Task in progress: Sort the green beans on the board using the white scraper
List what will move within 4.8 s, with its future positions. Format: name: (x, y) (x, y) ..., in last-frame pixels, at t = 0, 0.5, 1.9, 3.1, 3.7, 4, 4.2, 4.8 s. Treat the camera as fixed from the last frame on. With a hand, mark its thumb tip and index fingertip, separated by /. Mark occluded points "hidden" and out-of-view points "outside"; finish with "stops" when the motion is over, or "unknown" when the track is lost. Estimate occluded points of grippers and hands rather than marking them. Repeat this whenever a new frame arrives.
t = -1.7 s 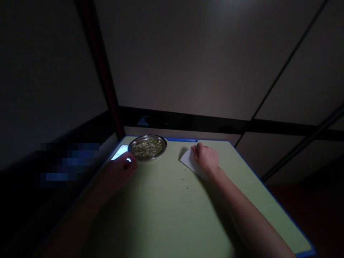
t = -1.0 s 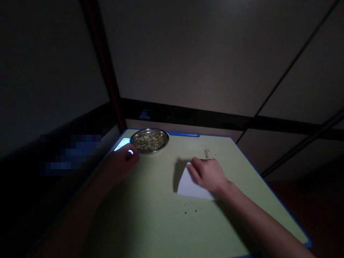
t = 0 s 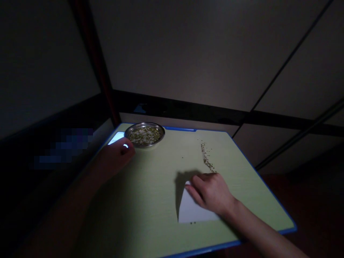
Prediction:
white scraper card: (193, 209) (196, 231) (188, 198) outside (196, 155) (190, 157) (180, 159) (148, 195)
left hand: (135, 151)/(132, 152) (135, 151)/(132, 151) (132, 150)/(130, 151) (132, 150)/(131, 151) (131, 150)/(129, 152) (131, 150)/(128, 152) (130, 150)/(128, 152) (126, 149)/(126, 150)
right hand: (188, 187)/(195, 188) (191, 206)/(198, 207) (190, 175)/(192, 176) (121, 227)/(131, 215) (199, 139)/(201, 141) (191, 141)/(194, 142) (179, 144)/(183, 146) (136, 177)/(145, 172)

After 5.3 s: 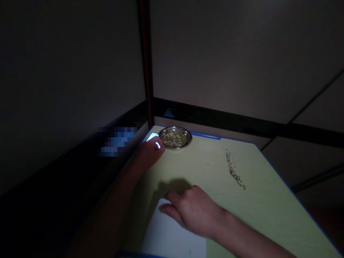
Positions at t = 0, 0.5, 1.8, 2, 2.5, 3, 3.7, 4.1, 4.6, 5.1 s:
white scraper card: (171, 235) (229, 183) (234, 170) (238, 168) (260, 175) (245, 157) (206, 161) (217, 163) (218, 170) (256, 175)
pile of loose green beans: (233, 172) (233, 172) (233, 172) (233, 172) (233, 172) (233, 172) (214, 175) (214, 184) (209, 186) (215, 183)
right hand: (162, 213)/(170, 208) (232, 162)/(232, 164) (239, 156)/(240, 159) (243, 155)/(241, 158) (265, 162)/(264, 164) (250, 146)/(252, 149) (207, 149)/(208, 152) (220, 149)/(221, 153) (220, 155)/(221, 159) (262, 161)/(262, 166)

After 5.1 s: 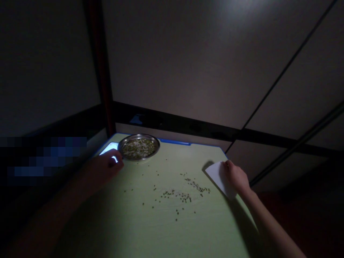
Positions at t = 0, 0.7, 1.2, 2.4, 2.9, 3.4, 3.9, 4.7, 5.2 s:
white scraper card: (221, 178) (204, 212) (174, 201) (150, 189) (169, 186) (189, 201) outside (161, 228) (122, 190)
pile of loose green beans: (185, 193) (178, 193) (166, 204) (189, 191) stops
left hand: (124, 162)/(121, 164) (122, 163)/(120, 164) (121, 163)/(120, 164) (141, 165)/(144, 169) (153, 178)/(164, 160) (181, 193)/(185, 192) outside/(207, 244) (170, 239)/(162, 209) (135, 183)/(119, 179)
right hand: (225, 164)/(226, 168) (211, 193)/(212, 196) (185, 182)/(186, 185) (158, 170)/(160, 162) (178, 180)/(183, 172) (212, 159)/(209, 160) (211, 155)/(207, 160) (204, 158)/(202, 165) (202, 160)/(202, 167)

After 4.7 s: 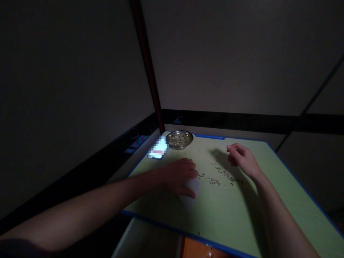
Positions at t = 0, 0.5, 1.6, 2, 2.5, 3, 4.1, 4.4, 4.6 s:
white scraper card: (189, 193) (166, 163) (171, 188) (145, 186) (161, 195) (182, 200) (201, 213) (204, 217) (205, 222)
left hand: (194, 202)/(191, 182) (173, 160)/(165, 157) (179, 183)/(170, 177) (150, 169)/(149, 169) (160, 176)/(159, 177) (180, 180)/(179, 178) (209, 195)/(203, 197) (214, 204)/(208, 203) (217, 211)/(211, 208)
right hand: (227, 146)/(229, 154) (226, 148)/(229, 156) (221, 153)/(226, 160) (222, 152)/(226, 160) (223, 152)/(226, 159) (227, 148)/(230, 156) (252, 145)/(251, 151) stops

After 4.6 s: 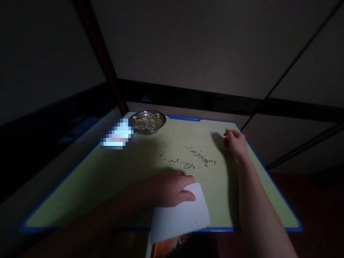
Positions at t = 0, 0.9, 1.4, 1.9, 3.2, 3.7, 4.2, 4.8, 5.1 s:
white scraper card: (180, 213) (118, 145) (136, 135) (144, 138) (167, 147) (152, 140) (152, 146) (152, 153) (147, 153)
left hand: (193, 199)/(186, 196) (124, 133)/(119, 134) (137, 141)/(140, 138) (146, 147)/(155, 143) (160, 149)/(169, 147) (147, 147)/(160, 142) unknown
right hand: (225, 129)/(225, 136) (223, 133)/(221, 140) (221, 134)/(220, 141) (220, 134)/(219, 142) (218, 135)/(217, 142) stops

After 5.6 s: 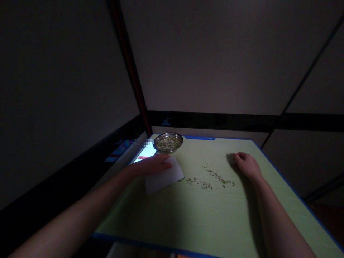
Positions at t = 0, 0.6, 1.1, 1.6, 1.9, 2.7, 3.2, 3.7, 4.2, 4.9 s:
white scraper card: (167, 179) (166, 189) (175, 197) (186, 200) (194, 203) (207, 222) (211, 234) (214, 244) (193, 196) (230, 195)
pile of loose green beans: (210, 181) (210, 181) (213, 180) (214, 180) (217, 178) (210, 179) stops
right hand: (234, 155)/(235, 162) (234, 155)/(234, 161) (235, 155)/(235, 161) (235, 154)/(235, 161) (235, 154)/(235, 160) (235, 154)/(235, 160) (235, 154)/(235, 161) (235, 154)/(235, 160) (210, 179)/(207, 167) (237, 202)/(235, 191)

